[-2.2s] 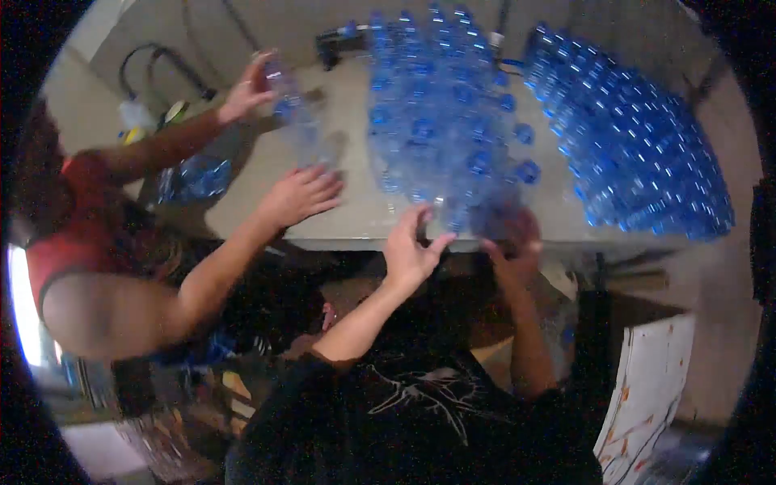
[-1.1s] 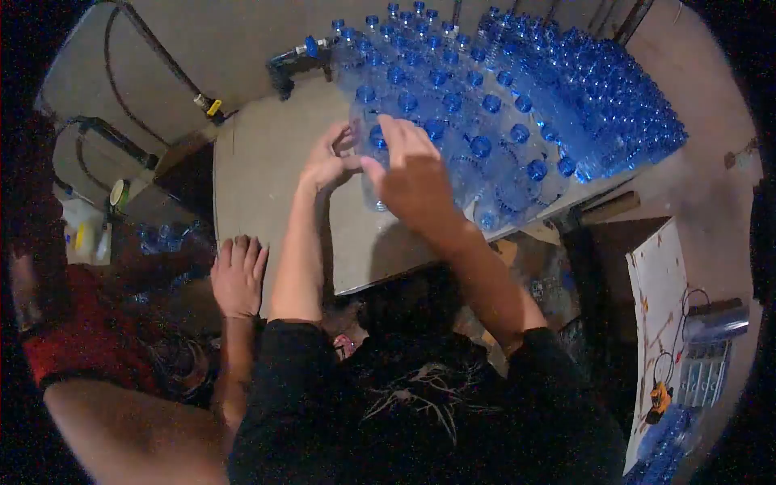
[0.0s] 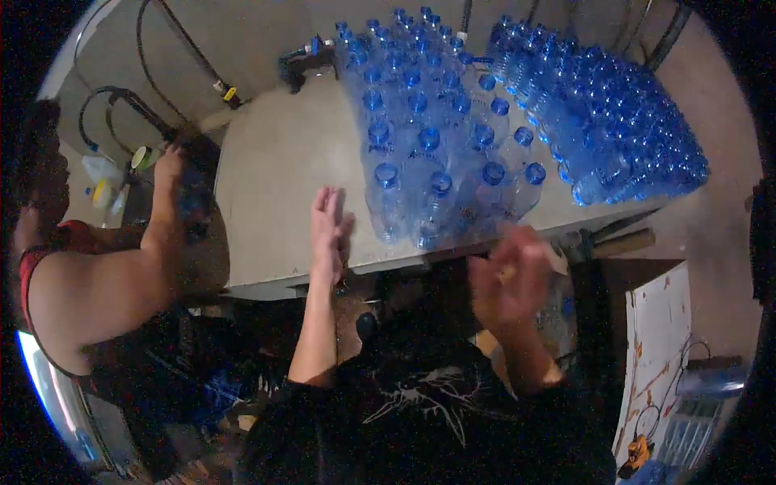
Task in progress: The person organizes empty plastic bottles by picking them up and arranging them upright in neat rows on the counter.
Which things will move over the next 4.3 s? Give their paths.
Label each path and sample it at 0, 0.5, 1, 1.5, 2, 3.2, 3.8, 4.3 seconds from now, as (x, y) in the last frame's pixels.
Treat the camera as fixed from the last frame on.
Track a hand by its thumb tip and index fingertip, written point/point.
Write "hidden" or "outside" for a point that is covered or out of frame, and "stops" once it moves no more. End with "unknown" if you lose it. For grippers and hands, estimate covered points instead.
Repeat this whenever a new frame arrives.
clear blue plastic bottle: hidden (206, 208) (206, 208) (206, 208) (323, 203) (314, 87) (311, 87) hidden
clear blue plastic bottle: hidden (127, 143) (127, 143) (127, 143) (317, 159) hidden hidden hidden
left hand: (344, 217)/(331, 188) (332, 200)/(349, 180) (314, 258)/(307, 258) (315, 257)/(284, 206) (350, 233)/(319, 201) (331, 114)/(308, 105) (286, 209)/(280, 206) (319, 225)/(308, 218)
right hand: (480, 250)/(514, 212) (531, 203)/(536, 186) (546, 272)/(546, 253) (539, 209)/(541, 187) (313, 147)/(285, 137) (294, 13)/(293, 0) (502, 171)/(500, 167) (501, 255)/(499, 247)

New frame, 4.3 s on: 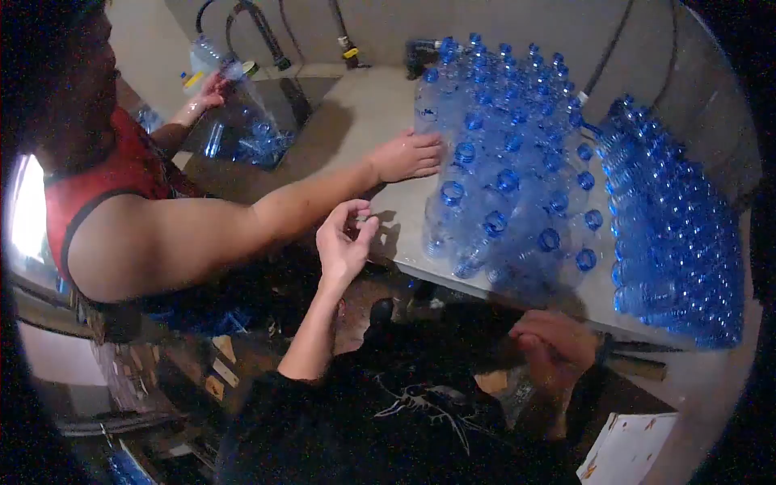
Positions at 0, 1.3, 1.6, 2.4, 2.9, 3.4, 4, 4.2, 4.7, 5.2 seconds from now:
clear blue plastic bottle: (428, 109) (429, 131) (429, 128) (429, 128) (429, 128) hidden hidden hidden hidden hidden
clear blue plastic bottle: hidden hidden hidden hidden hidden hidden (400, 143) (400, 143) (453, 161) hidden
clear blue plastic bottle: hidden hidden hidden hidden (423, 162) (423, 162) (423, 162) (423, 162) (405, 196) (410, 191)
left hand: (374, 218)/(367, 207) (398, 106)/(427, 109) (385, 122)/(404, 121) (334, 178)/(336, 174) (335, 178)/(334, 175) (339, 191)/(335, 190) (382, 224)/(372, 224) (384, 227)/(380, 215) (389, 219)/(383, 178) (407, 223)/(400, 191)
right hand: (520, 335)/(522, 327) (559, 349)/(557, 347) (549, 343)/(552, 339) (401, 228)/(407, 217) (492, 283)/(501, 272) (603, 231)/(594, 217) (607, 190)/(610, 175) (477, 125)/(475, 88) (432, 142)/(421, 119) (439, 160)/(443, 109)

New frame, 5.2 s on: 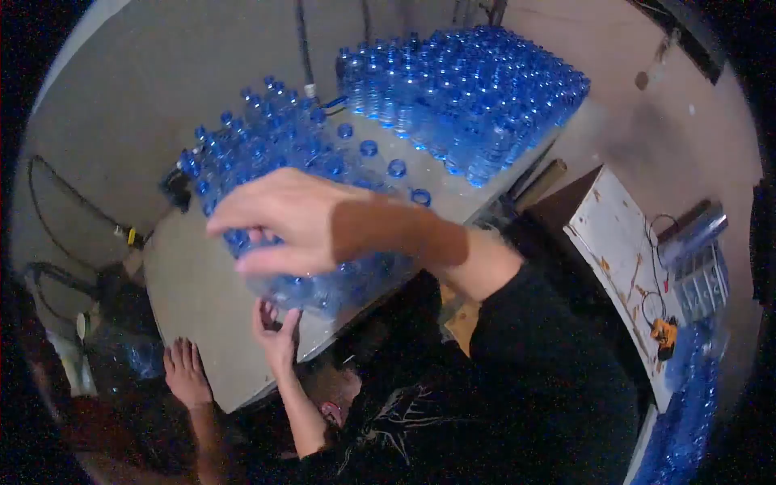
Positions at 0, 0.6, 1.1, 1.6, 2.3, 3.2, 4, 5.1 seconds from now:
left hand: (292, 312)/(263, 297) (279, 311)/(269, 308) (266, 301)/(262, 298) (237, 349)/(236, 362) (274, 345)/(246, 331) (281, 336)/(241, 324) (279, 363)/(255, 355) (217, 332)/(220, 304)
right hand: (257, 267)/(225, 229) (446, 184)/(443, 186) (434, 178)/(426, 180) (423, 134)/(416, 134) (243, 274)/(200, 254) (383, 242)/(382, 237) (391, 253)/(387, 247) (209, 237)/(192, 225)

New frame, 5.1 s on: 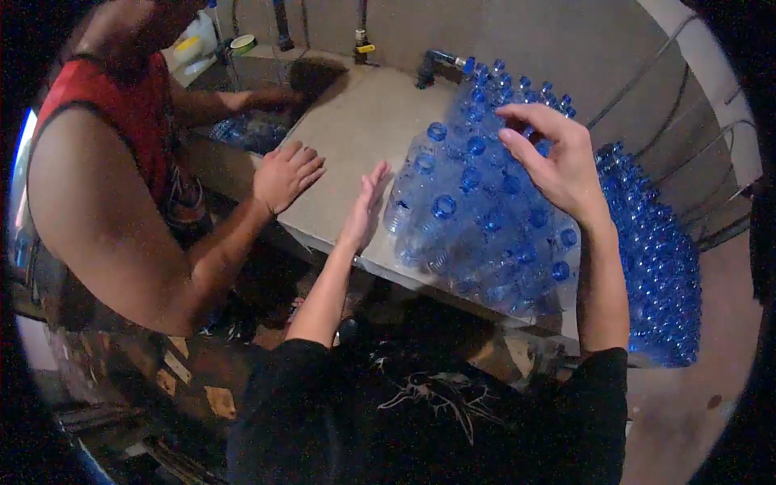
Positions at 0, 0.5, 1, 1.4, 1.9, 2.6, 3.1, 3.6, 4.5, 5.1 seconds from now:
clear blue plastic bottle: hidden hidden (553, 289) (553, 289) (553, 289) (553, 289) (553, 289) (570, 264) (587, 235) (570, 210)
clear blue plastic bottle: (410, 194) (413, 170) (416, 143) (416, 143) hidden hidden hidden hidden hidden hidden
left hand: (359, 175)/(380, 165) (366, 208)/(364, 198) (362, 194)/(362, 189) (343, 218)/(343, 217) (450, 322)/(444, 329) (505, 318)/(502, 309) (509, 346)/(504, 339) (675, 319)/(677, 301) (596, 167)/(592, 161) (567, 165)/(561, 165)
right hand: (510, 138)/(507, 115) (637, 271)/(639, 262) (602, 312)/(607, 305) (584, 297)/(586, 293) (554, 294)/(562, 286) (565, 301)/(584, 268) (547, 307)/(573, 272) (551, 306)/(575, 275) (576, 242)/(598, 240) (559, 220)/(583, 218)

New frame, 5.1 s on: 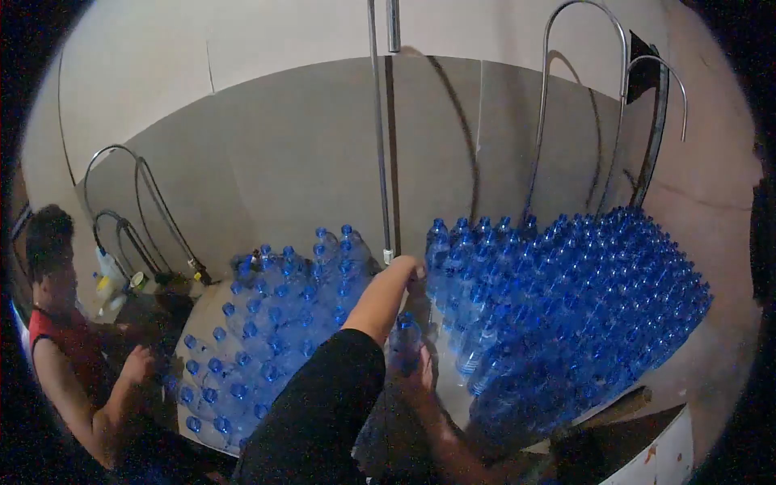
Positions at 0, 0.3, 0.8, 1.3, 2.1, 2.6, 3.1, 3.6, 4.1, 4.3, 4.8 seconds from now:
clear blue plastic bottle: (288, 471) (288, 471) (288, 471) (288, 471) (288, 471) (288, 471) (288, 471) (288, 471) outside outside outside
left hand: (417, 280)/(414, 282) (419, 278)/(418, 280) (415, 265)/(411, 265) (408, 272)/(406, 271) (337, 247)/(351, 234) (268, 484)/(228, 474) outside outside unknown
right hand: (395, 363)/(422, 345) (394, 365)/(421, 343) (392, 366)/(423, 343) (393, 364)/(424, 342) (395, 361)/(423, 340) (412, 393)/(430, 375) outside outside outside (299, 480)/(300, 476) outside

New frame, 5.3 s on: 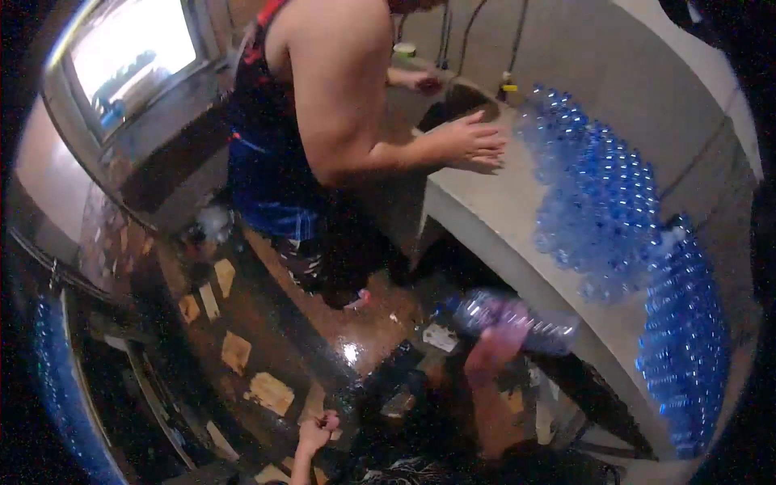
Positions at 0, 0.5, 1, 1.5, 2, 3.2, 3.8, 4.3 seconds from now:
clear blue plastic bottle: (655, 252) (655, 252) (655, 252) (651, 256) (655, 286) (670, 288) (697, 210) (660, 217)
clear blue plastic bottle: hidden hidden (637, 294) (626, 275) (641, 276) (645, 251) stops
left hand: (333, 421)/(329, 414) (343, 395)/(344, 385) (620, 340)/(621, 303) (624, 298)/(613, 274) (637, 293)/(630, 268) (630, 288)/(628, 265) (626, 296)/(630, 280) (625, 294)/(630, 282)
right hand: (483, 327)/(496, 309) (533, 349)/(533, 340) (636, 282)/(658, 285) (634, 263)/(648, 267) (637, 290)/(650, 294) (674, 281)/(681, 278) (712, 195)/(715, 207) (667, 200)/(674, 204)

